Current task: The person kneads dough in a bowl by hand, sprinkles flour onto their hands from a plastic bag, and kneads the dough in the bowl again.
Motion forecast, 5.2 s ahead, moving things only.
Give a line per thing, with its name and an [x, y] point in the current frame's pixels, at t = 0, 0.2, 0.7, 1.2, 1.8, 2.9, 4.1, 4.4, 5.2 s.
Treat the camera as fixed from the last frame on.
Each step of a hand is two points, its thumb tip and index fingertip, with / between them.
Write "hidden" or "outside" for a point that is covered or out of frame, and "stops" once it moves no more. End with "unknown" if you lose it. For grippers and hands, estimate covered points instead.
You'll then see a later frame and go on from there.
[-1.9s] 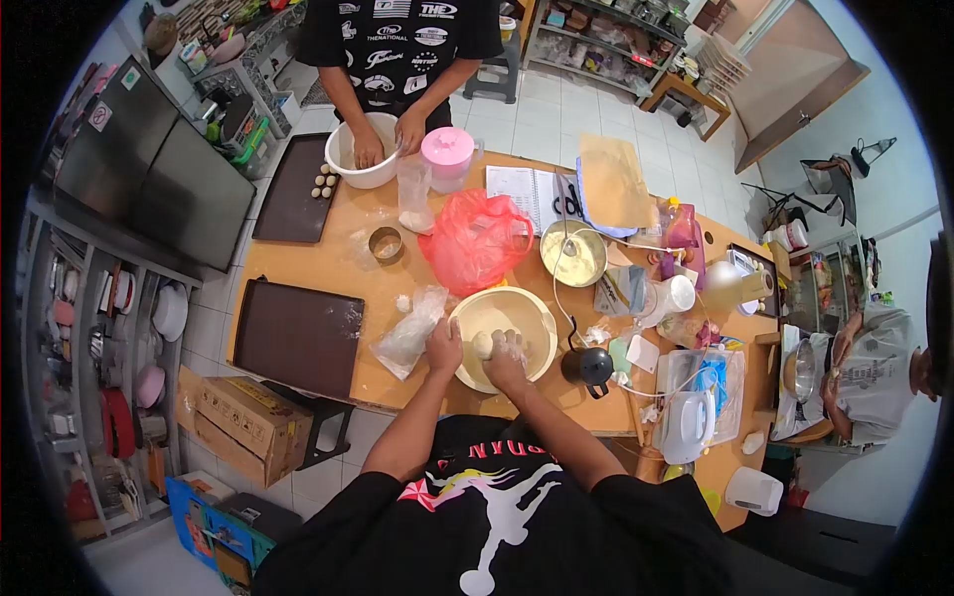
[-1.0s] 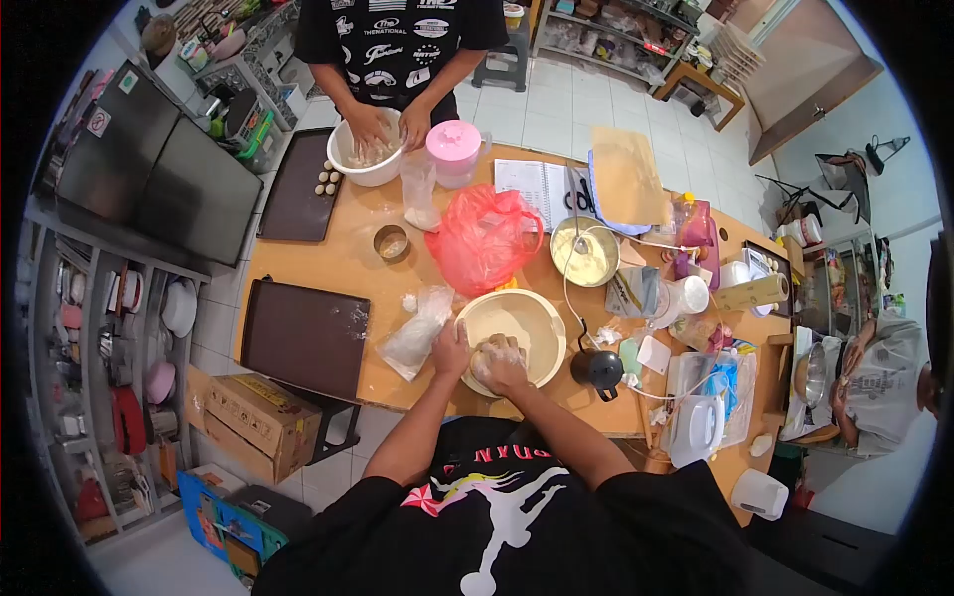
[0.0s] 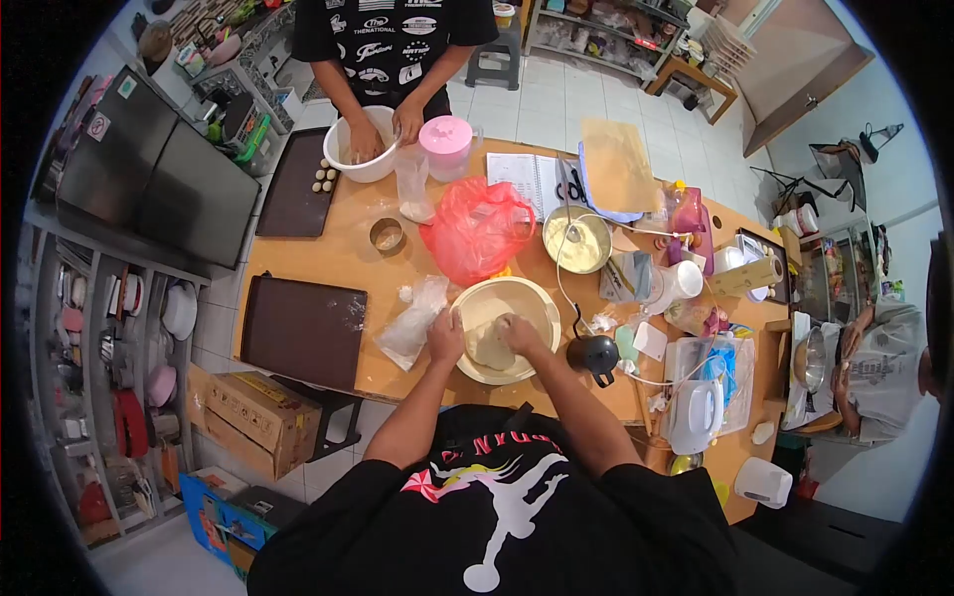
lump of pale dough: [492, 343] [495, 349] [481, 346] [490, 347] [484, 337] [479, 325] stops
right hand: [499, 321]/[503, 321] [493, 349]/[499, 346] [473, 351]/[484, 347] [482, 333]/[473, 338] [478, 331]/[480, 324] [470, 326]/[478, 320] [467, 347]/[479, 348] [469, 344]/[479, 352] [473, 317]/[470, 326]

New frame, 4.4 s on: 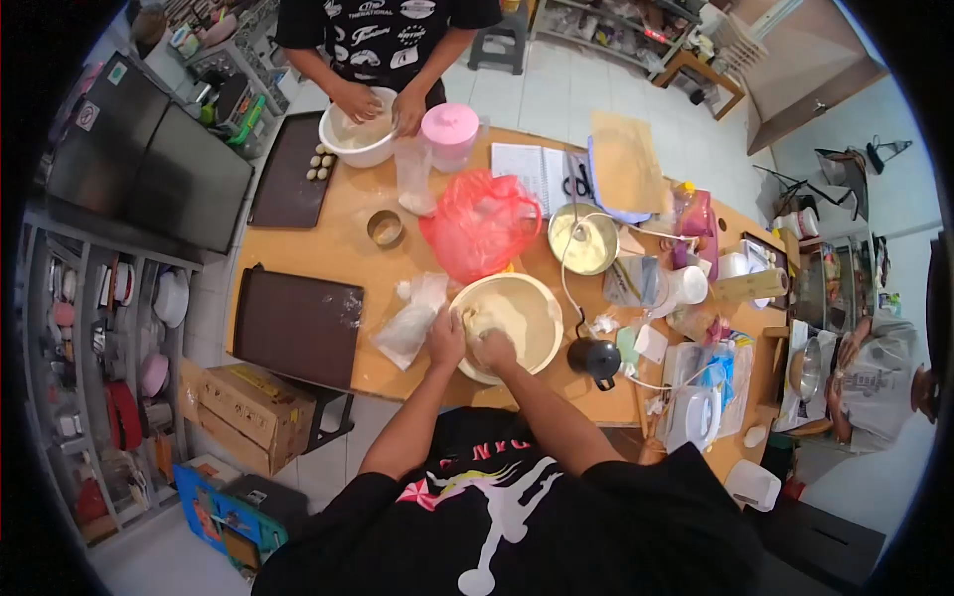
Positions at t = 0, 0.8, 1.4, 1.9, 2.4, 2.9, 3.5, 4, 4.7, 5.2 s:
lump of pale dough: [480, 332] [474, 324] [476, 327] [484, 330] [495, 365] [483, 346] [485, 347] [483, 344] [513, 329] [518, 344]
right hand: [470, 344]/[478, 351] [473, 314]/[470, 322] [477, 311]/[464, 325] [475, 306]/[481, 304] [505, 373]/[503, 368] [483, 346]/[489, 341] [480, 362]/[481, 322] [473, 354]/[484, 332] [507, 337]/[522, 322] [499, 356]/[506, 313]

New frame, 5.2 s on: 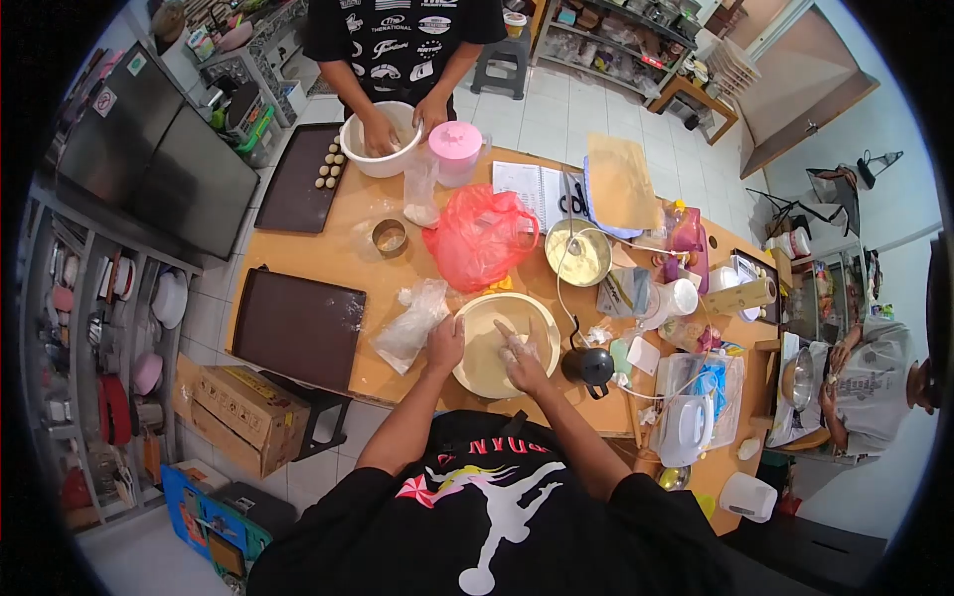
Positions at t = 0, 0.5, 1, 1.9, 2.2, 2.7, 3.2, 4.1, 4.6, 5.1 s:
lump of pale dough: [514, 349] [502, 340] [510, 328] [485, 355] [506, 348] [505, 338] [498, 353] [513, 362] [496, 351] [509, 335]
right hand: [496, 360]/[503, 318] [486, 364]/[493, 322] [502, 331]/[517, 326] [485, 370]/[474, 351] [503, 341]/[501, 338] [493, 342]/[502, 320] [500, 357]/[495, 339] [496, 362]/[508, 354] [477, 354]/[488, 342] [498, 325]/[508, 323]

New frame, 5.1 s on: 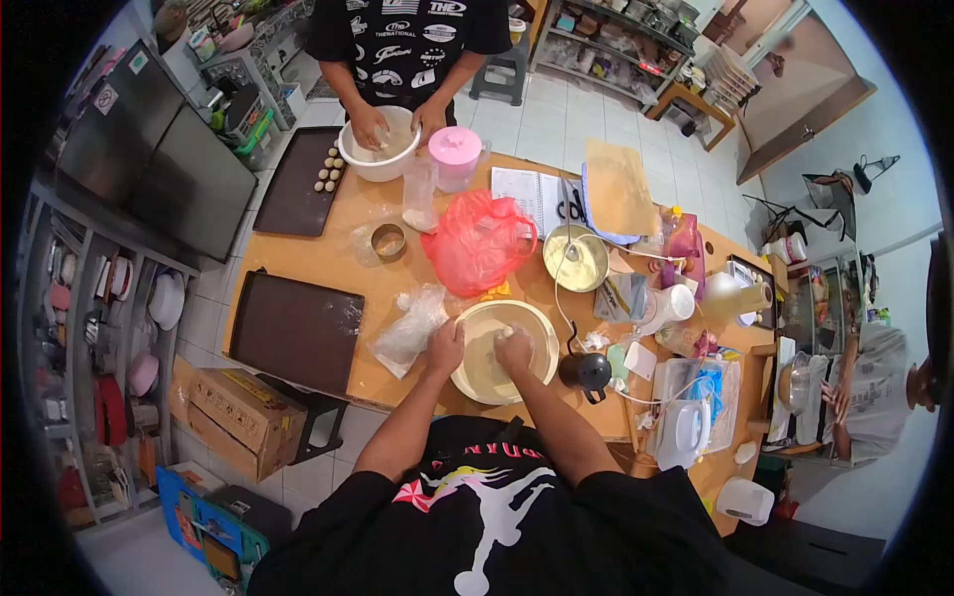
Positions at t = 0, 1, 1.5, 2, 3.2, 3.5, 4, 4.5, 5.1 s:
lump of pale dough: [507, 340] [491, 367] [493, 356] [494, 344] [486, 354] [490, 355] [493, 355] [494, 352] [501, 357]
right hand: [496, 330]/[505, 328] [487, 376]/[498, 353] [484, 362]/[499, 349] [496, 351]/[505, 335] [477, 370]/[491, 341] [481, 365]/[490, 348] [487, 361]/[491, 351] [486, 360]/[501, 323] [486, 362]/[496, 340]

